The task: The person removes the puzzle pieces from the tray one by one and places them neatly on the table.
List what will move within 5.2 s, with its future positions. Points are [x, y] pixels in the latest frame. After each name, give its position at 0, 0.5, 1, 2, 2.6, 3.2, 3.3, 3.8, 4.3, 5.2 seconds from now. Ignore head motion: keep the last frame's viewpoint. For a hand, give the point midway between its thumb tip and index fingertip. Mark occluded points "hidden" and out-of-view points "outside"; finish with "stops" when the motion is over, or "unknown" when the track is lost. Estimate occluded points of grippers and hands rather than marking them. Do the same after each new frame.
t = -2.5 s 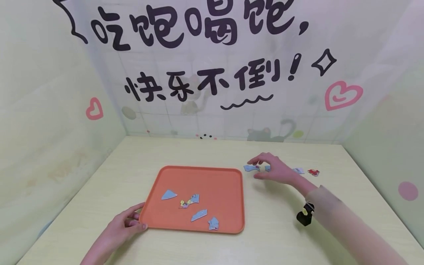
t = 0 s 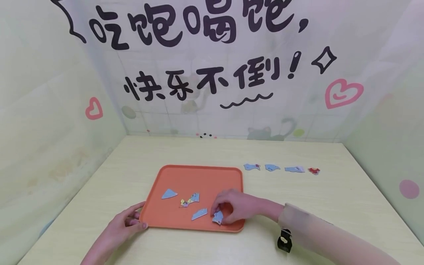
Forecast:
small jagged blue puzzle piece: [218, 217] [228, 204] [242, 186] [256, 180] [255, 187] stops
right hand: [210, 218] [219, 204] [232, 186] [246, 181] [246, 187] [246, 187] [246, 187] [246, 187] [229, 184] [189, 190]

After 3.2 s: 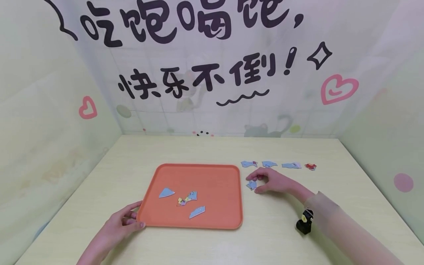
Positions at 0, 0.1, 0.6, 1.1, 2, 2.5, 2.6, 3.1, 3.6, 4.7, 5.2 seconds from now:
blue puzzle piece with yellow picture: [187, 198] [187, 198] [187, 198] [187, 198] [187, 198] [187, 199] [188, 199] [191, 198] [202, 188] [246, 171] [260, 177]
right hand: [243, 184] [243, 184] [243, 184] [226, 181] [186, 189] [184, 197] [184, 197] [189, 195] [197, 184] [241, 171] [256, 176]

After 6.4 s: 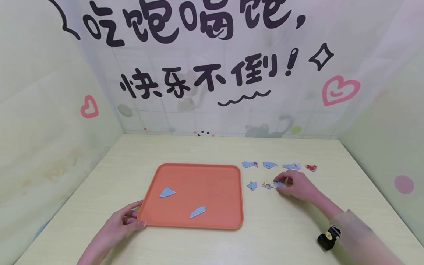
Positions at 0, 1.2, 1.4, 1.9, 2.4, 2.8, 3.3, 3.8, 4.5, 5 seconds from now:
long narrow blue puzzle piece: [198, 211] [198, 211] [198, 211] [198, 211] [198, 211] [198, 211] [197, 212] [202, 208] [223, 186] [244, 171]
right hand: [268, 185] [269, 186] [263, 181] [230, 176] [201, 192] [190, 204] [191, 211] [196, 206] [219, 184] [238, 171]

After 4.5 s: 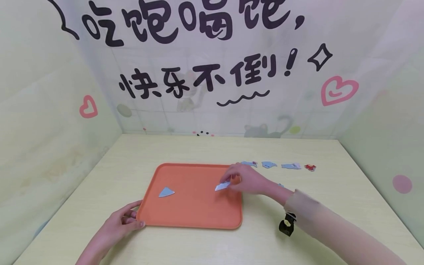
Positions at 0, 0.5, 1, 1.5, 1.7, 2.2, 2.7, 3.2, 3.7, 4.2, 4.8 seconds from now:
long narrow blue puzzle piece: [223, 185] [243, 171] [265, 166] [284, 171] [289, 172] [296, 184] stops
right hand: [218, 184] [237, 171] [260, 167] [277, 170] [282, 172] [289, 183] [289, 185] [289, 186] [289, 186] [288, 185] [256, 159]

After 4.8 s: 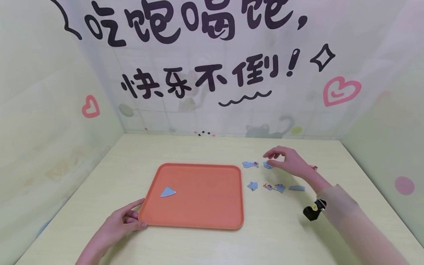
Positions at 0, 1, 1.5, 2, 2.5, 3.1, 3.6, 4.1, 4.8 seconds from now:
triangular blue puzzle piece: [168, 192] [168, 192] [168, 192] [168, 192] [169, 194] [178, 185] [200, 174] [227, 169] [274, 171]
right hand: [258, 159] [180, 159] [164, 177] [162, 191] [165, 193] [173, 183] [194, 172] [221, 167] [268, 170]

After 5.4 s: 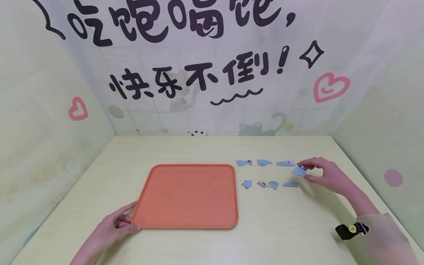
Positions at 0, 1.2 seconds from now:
triangular blue puzzle piece: [299, 172] [312, 182]
right hand: [292, 170] [305, 181]

